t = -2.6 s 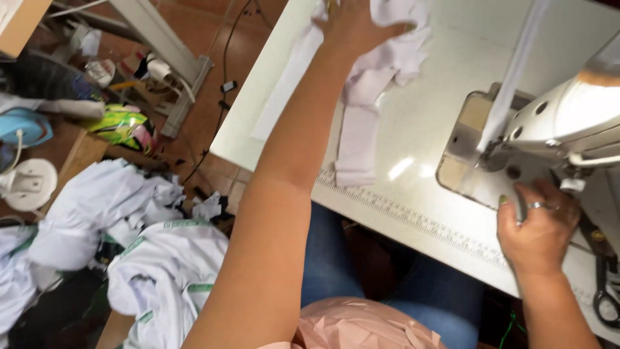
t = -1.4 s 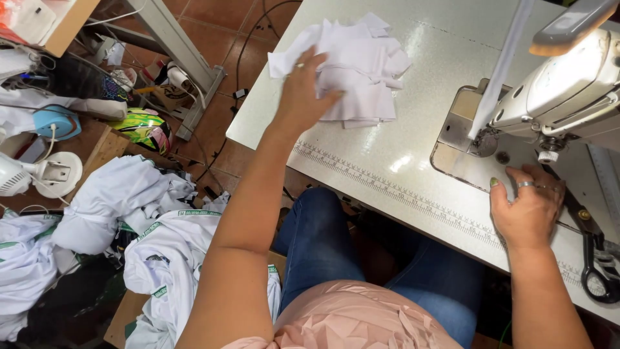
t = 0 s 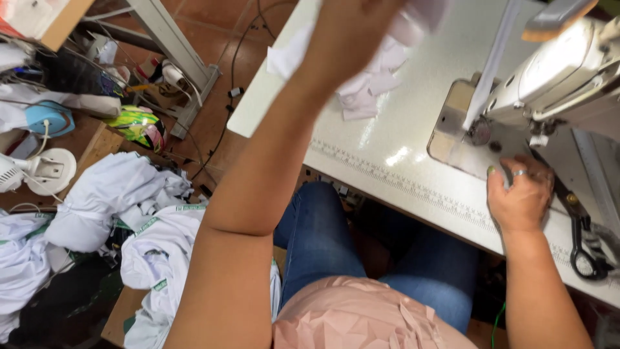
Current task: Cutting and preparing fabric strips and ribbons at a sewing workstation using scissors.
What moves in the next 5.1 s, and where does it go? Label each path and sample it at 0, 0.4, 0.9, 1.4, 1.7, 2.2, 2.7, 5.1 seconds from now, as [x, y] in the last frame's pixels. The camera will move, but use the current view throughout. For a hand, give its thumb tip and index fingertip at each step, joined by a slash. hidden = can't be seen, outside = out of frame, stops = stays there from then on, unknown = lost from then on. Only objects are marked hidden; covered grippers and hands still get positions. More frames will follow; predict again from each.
black tailor scissors: [577, 218] [577, 218] [577, 218] [574, 216] [581, 209] [484, 254] [478, 253] hidden
long white fabric strip: [417, 19] [408, 166] [417, 174] [410, 158] [392, 131] [405, 150] [405, 153] [360, 223]
left hand: [397, 65]/[395, 52] [381, 185]/[397, 175] [436, 125]/[435, 119] [407, 134]/[414, 121] [394, 99]/[398, 93] [415, 139]/[424, 134] [414, 143]/[422, 139] [413, 261]/[418, 262]
right hand: [497, 171]/[504, 162] [419, 181]/[421, 167] [537, 211]/[533, 188] [587, 260]/[599, 217] [592, 261]/[605, 221] [529, 323]/[465, 256] [527, 320]/[459, 252] [483, 250]/[475, 229]

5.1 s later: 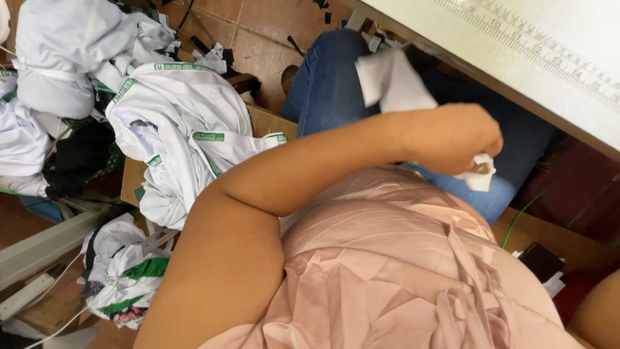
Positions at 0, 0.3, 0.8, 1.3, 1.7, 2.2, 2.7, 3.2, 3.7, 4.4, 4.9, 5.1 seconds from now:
long white fabric strip: [407, 95] [537, 110] [530, 139] [582, 84] outside [577, 43] [567, 54] [561, 59] [578, 40] [560, 48] [556, 53] [557, 55]
left hand: [477, 154]/[484, 155] [549, 101]/[556, 103] [584, 97]/[562, 90] outside outside outside outside [598, 29]/outside outside [595, 38]/outside [583, 41]/outside [585, 42]/outside
right hand: [599, 145]/[597, 111] [598, 125]/[591, 76] [569, 124]/[549, 114] [610, 132]/[602, 128] [543, 111]/[558, 117] [499, 121]/[501, 119] [493, 128]/[494, 125] [502, 130]/[497, 129] [508, 121]/[507, 120] [500, 123]/[492, 115] [498, 122]/[491, 117] [502, 122]/[496, 118]

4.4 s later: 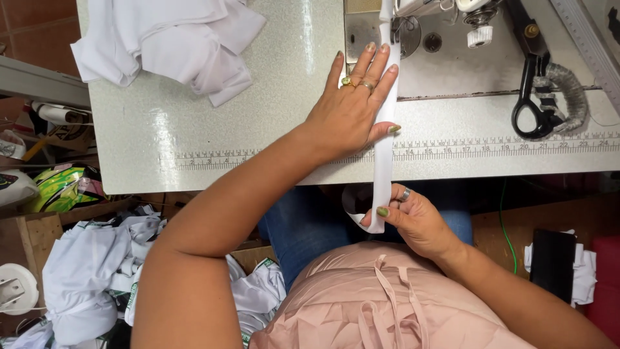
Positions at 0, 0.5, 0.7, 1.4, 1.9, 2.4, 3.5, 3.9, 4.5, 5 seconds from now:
right hand: [381, 211]/[375, 204] [379, 211]/[375, 206] [382, 208]/[380, 203] [382, 209]/[381, 202] [379, 212]/[376, 207] [377, 215]/[372, 213] [379, 214]/[375, 211] [378, 216]/[372, 214] [379, 213]/[376, 208] [373, 217]/[368, 218]

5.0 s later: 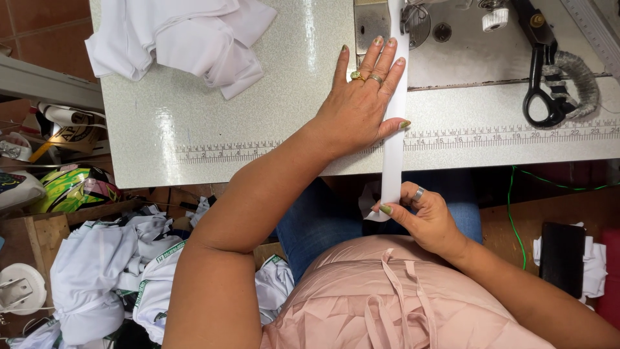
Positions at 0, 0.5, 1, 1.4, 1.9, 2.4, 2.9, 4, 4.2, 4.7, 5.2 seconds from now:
right hand: [385, 207]/[379, 208] [388, 204]/[383, 203] [389, 205]/[386, 203] [394, 199]/[391, 193] [388, 203]/[380, 200] [387, 206]/[385, 203] [388, 203]/[384, 200] [392, 205]/[391, 199] [390, 205]/[384, 201] [385, 204]/[383, 201] [388, 202]/[388, 198]

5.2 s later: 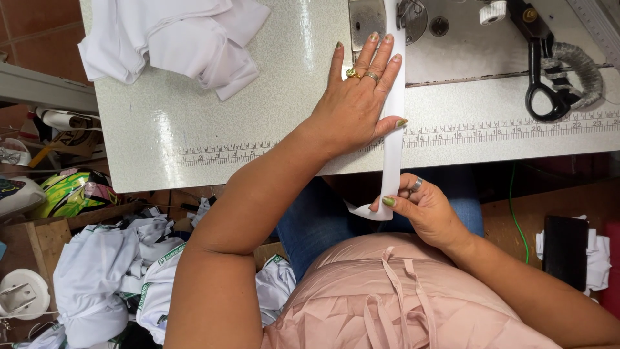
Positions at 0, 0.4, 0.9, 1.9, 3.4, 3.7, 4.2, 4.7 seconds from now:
long white fabric strip: [392, 141] [392, 141] [393, 140] [393, 138] [394, 96] [395, 69] [402, 63] [408, 51]
left hand: [405, 121]/[398, 56] [405, 122]/[398, 55] [405, 122]/[398, 55] [405, 121]/[398, 55] [401, 118]/[399, 57] [395, 106]/[394, 80] [398, 133]/[395, 121] [401, 123]/[403, 120]
right hand: [388, 199]/[387, 195] [386, 200]/[383, 197] [388, 198]/[385, 196] [386, 198]/[382, 195] [405, 152]/[392, 140] [406, 125]/[395, 118] [407, 126]/[416, 95] [408, 131]/[414, 88]

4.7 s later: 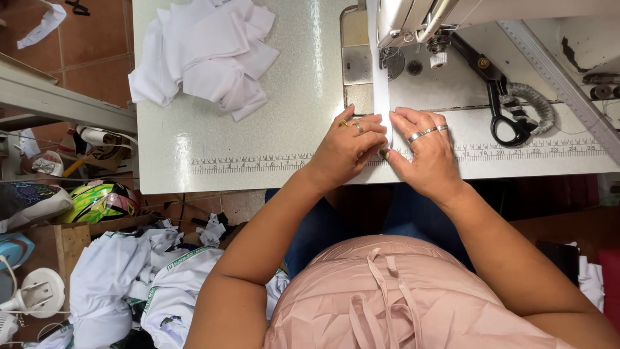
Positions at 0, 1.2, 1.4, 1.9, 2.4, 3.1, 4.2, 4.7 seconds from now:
long white fabric strip: [381, 87] [379, 71] [378, 68] [377, 52] [372, 16] [370, 3] [370, 3] hidden
pile of white fabric strips: [205, 54] [205, 54] [205, 54] [205, 54] [205, 54] [205, 59] [190, 77] hidden
left hand: [382, 145]/[384, 142] [377, 118]/[379, 97] [375, 114]/[379, 103] [367, 93]/[380, 87] [366, 80]/[379, 57] outside [241, 48]/[238, 41] unknown
right hand: [387, 151]/[391, 116] [388, 148]/[379, 134] [390, 134]/[380, 122] [404, 100]/[384, 84] [478, 113]/[479, 91] stops

